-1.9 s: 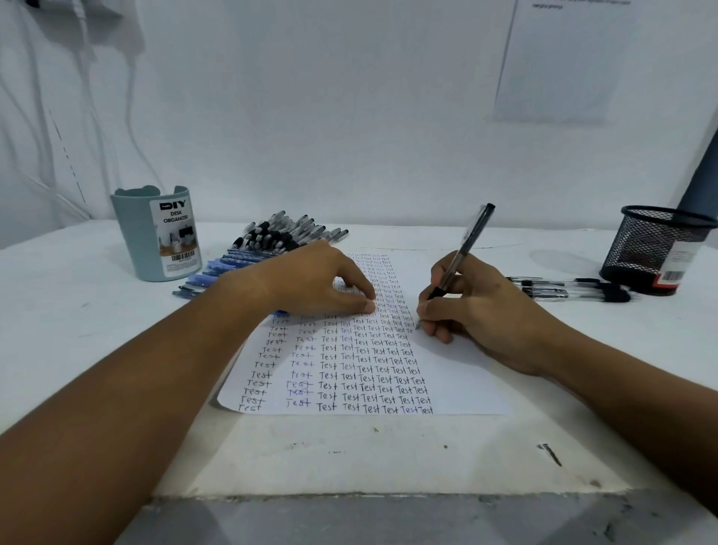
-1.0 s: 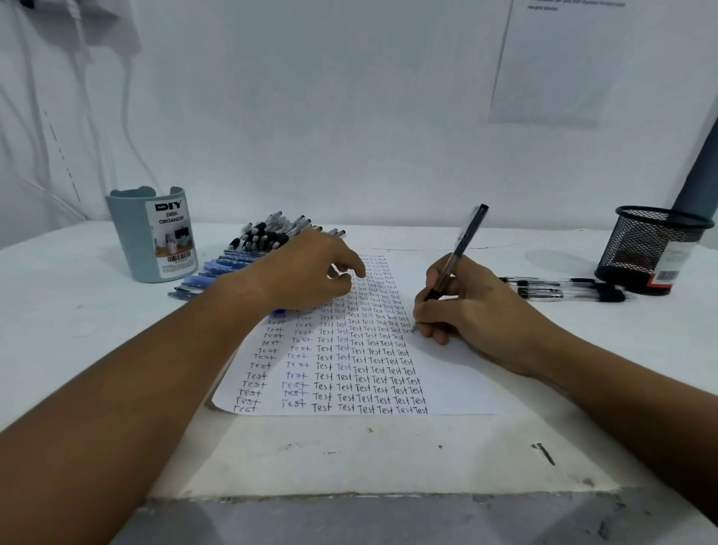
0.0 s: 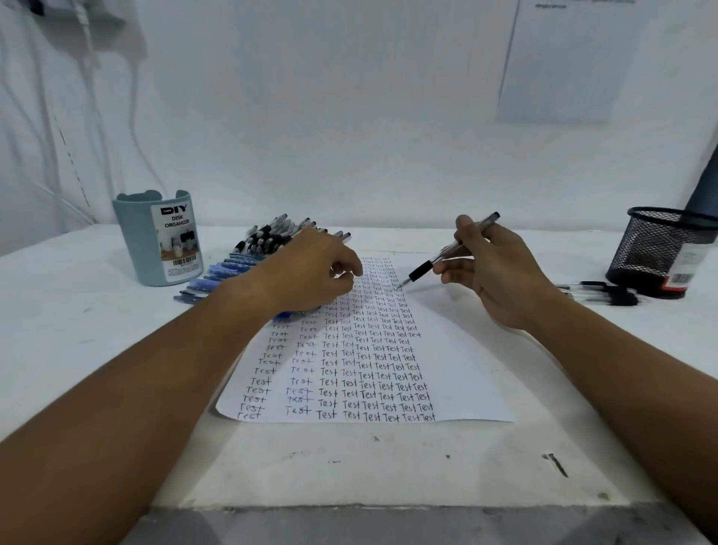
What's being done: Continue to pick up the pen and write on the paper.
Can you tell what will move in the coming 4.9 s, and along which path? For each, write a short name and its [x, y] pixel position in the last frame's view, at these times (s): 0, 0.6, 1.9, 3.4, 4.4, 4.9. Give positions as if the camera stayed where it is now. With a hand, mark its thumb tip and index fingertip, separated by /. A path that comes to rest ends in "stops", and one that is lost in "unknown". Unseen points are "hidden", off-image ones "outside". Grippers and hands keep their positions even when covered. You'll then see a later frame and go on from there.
clear pen with black grip: hidden hidden [478, 283] [463, 247] [462, 278] [463, 279]
left hand: [352, 273]/[363, 269] [389, 268]/[382, 273] [292, 240]/[276, 252] [377, 299]/[376, 292] [380, 308]/[382, 303] [380, 308]/[382, 302]
right hand: [460, 215]/[457, 237] [446, 216]/[458, 227] [490, 269]/[462, 255] [462, 213]/[453, 234] [423, 319]/[442, 292] [423, 320]/[442, 292]

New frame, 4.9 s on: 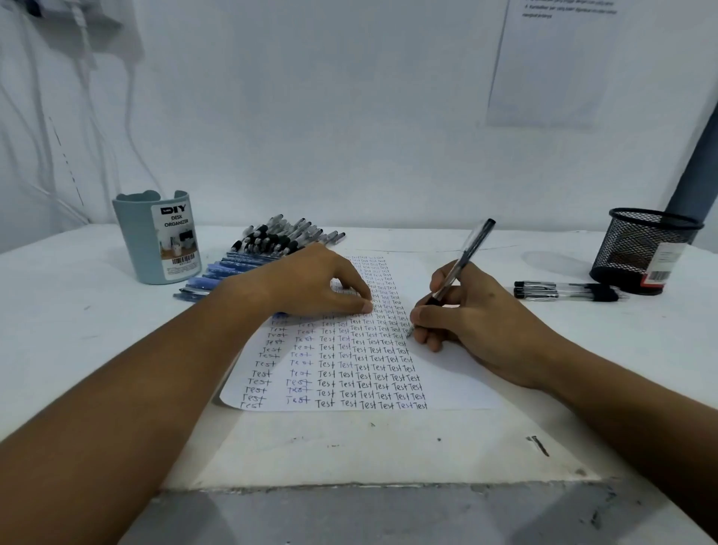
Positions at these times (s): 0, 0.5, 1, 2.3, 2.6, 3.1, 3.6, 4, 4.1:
clear pen with black grip: [453, 275] [452, 272] [455, 272] [444, 248] [453, 250] [452, 251] [433, 253] [332, 227] [309, 220]
left hand: [375, 304]/[377, 299] [373, 304]/[377, 299] [373, 304]/[377, 299] [355, 277]/[357, 271] [359, 279]/[362, 274] [365, 282]/[363, 276] [386, 275]/[384, 273] [315, 235]/[309, 245] [295, 228]/[290, 238]
right hand: [416, 315]/[434, 288] [416, 314]/[434, 290] [418, 316]/[434, 289] [434, 238]/[431, 247] [460, 223]/[460, 235] [467, 234]/[482, 224] [446, 236]/[470, 229] [510, 268]/[496, 258] [523, 276]/[513, 268]

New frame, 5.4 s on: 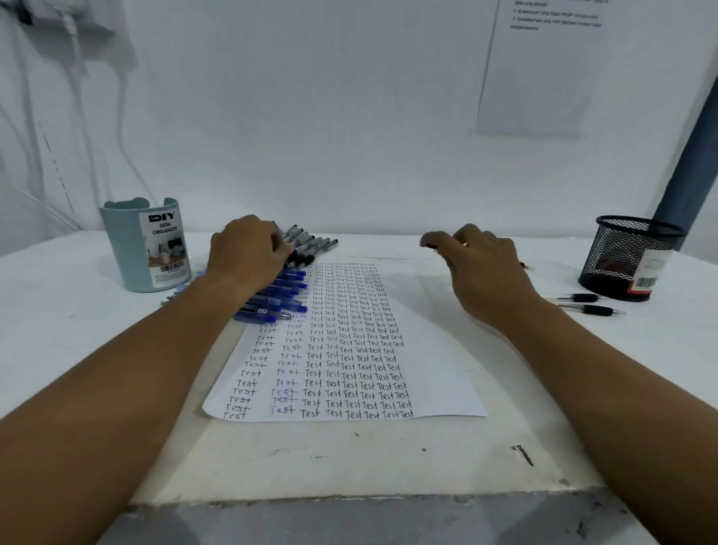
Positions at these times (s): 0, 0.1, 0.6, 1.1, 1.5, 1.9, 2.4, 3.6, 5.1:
clear pen with black grip: [462, 247] [458, 238] [452, 236] [460, 243] [445, 262] [445, 288] [446, 287] [446, 283] [428, 255]
left hand: [290, 239]/[281, 243] [298, 237]/[291, 240] [340, 278]/[342, 270] [355, 289]/[357, 281] [364, 300]/[367, 295] [373, 317]/[376, 310] [373, 317]/[375, 312] [373, 317]/[375, 312] [346, 281]/[347, 277]
right hand: [459, 260]/[428, 241] [444, 250]/[419, 227] [440, 233]/[431, 222] [465, 207]/[470, 225] [413, 279]/[429, 263] [407, 328]/[427, 292] [407, 328]/[429, 296] [410, 330]/[428, 296] [424, 242]/[439, 237]

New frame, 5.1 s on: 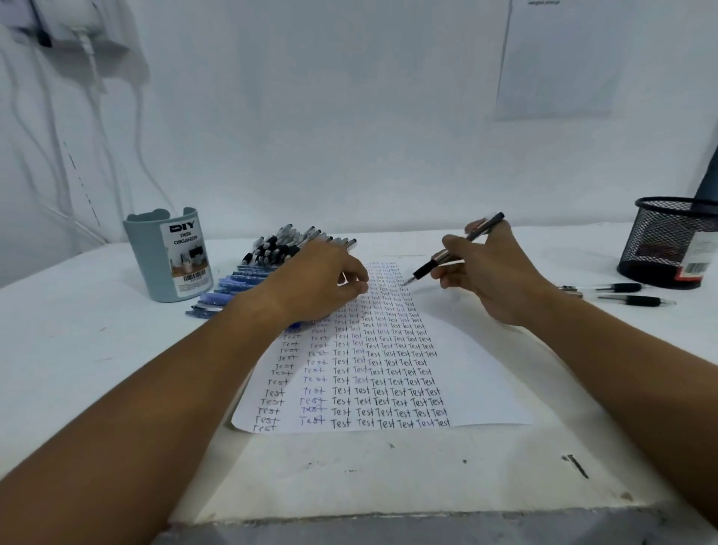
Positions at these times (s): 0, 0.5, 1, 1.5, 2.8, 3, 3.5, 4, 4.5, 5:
clear pen with black grip: [452, 249] [471, 250] [445, 256] [354, 238] hidden hidden hidden hidden hidden hidden
clear pen with black grip: [595, 288] [595, 288] [595, 288] hidden [496, 278] [495, 280] [497, 235] [513, 249] [471, 282] [475, 290]
clear pen with black grip: [608, 298] [608, 298] [608, 298] hidden [507, 295] [550, 296] stops
left hand: [368, 282]/[369, 276] [378, 283]/[379, 280] [398, 283]/[393, 279] [335, 249]/[329, 254] [304, 242]/[296, 245] [351, 262]/[347, 255] [362, 282]/[367, 272] [371, 294]/[375, 285] [387, 310]/[386, 304] [390, 313]/[390, 305]
right hand: [448, 237]/[464, 231] [479, 224]/[480, 227] [456, 232]/[485, 230] [534, 270]/[518, 261] [507, 274]/[477, 273] [510, 270]/[481, 269] [498, 236]/[490, 221] [503, 221]/[499, 194] [442, 300]/[459, 270] [439, 337]/[453, 307]

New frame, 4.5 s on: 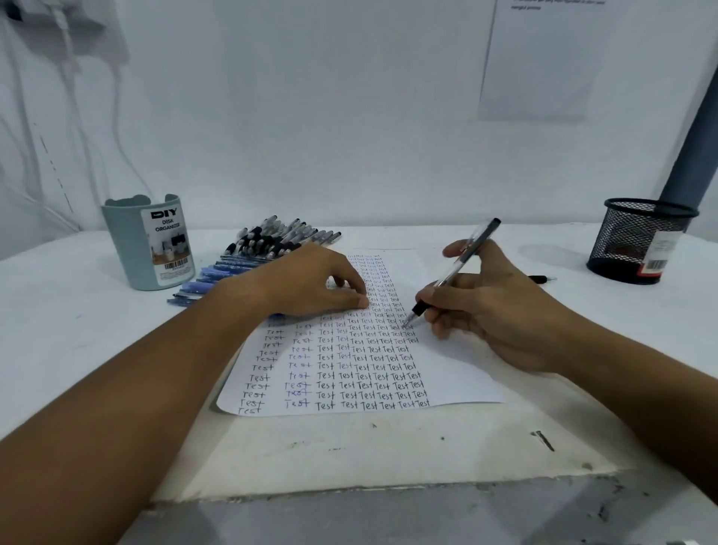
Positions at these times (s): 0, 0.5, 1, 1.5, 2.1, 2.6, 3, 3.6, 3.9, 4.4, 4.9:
clear pen with black grip: [452, 272] [455, 279] [454, 280] [455, 278] [457, 278] [459, 278] [465, 263] [439, 237] [446, 245] [428, 243] [403, 238]
left hand: [371, 300]/[370, 295] [374, 303]/[374, 296] [372, 302]/[375, 295] [372, 303]/[375, 296] [373, 305]/[374, 296] [373, 303]/[375, 296] [369, 294]/[369, 288] [354, 274]/[358, 269] [356, 277]/[362, 272] [375, 280]/[368, 270] [357, 250]/[349, 256]
right hand: [424, 290]/[441, 262] [421, 326]/[435, 297] [422, 326]/[436, 299] [424, 324]/[436, 299] [425, 327]/[435, 298] [426, 325]/[438, 297] [426, 290]/[443, 279] [435, 215]/[443, 224] [453, 220]/[450, 230] [440, 222]/[472, 213] [423, 226]/[443, 221]

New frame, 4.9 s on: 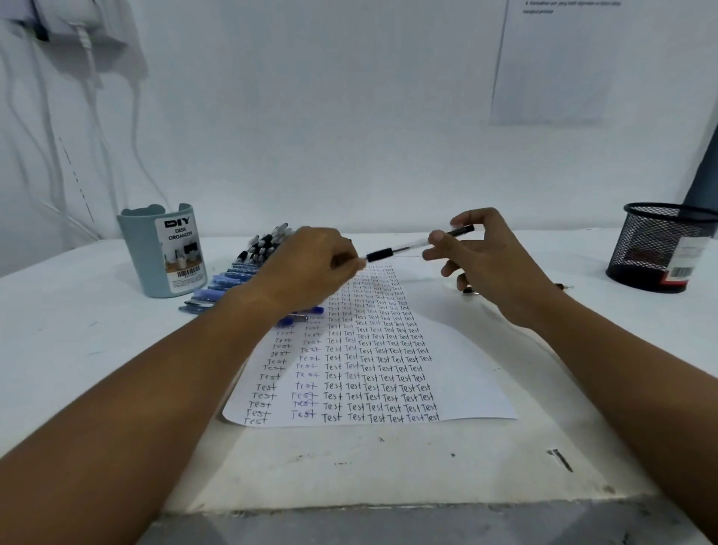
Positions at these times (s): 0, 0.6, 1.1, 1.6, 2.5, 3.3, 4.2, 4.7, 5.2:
clear pen with black grip: [471, 290] [480, 287] [461, 285] [441, 238] [460, 258] [474, 292] [480, 291] [479, 290] [482, 278]
left hand: [366, 257]/[358, 264] [271, 235]/[264, 246] [278, 242]/[263, 251] [311, 241]/[306, 234] [371, 297]/[374, 289] [384, 314]/[384, 307] [386, 315]/[385, 307] [386, 315]/[384, 306] [369, 295]/[373, 289]
right hand: [433, 233]/[454, 227] [491, 283]/[469, 279] [473, 280]/[440, 275] [448, 254]/[418, 216] [430, 276]/[450, 242] [433, 339]/[452, 317] [440, 341]/[455, 315] [439, 337]/[455, 312] [439, 317]/[457, 300]

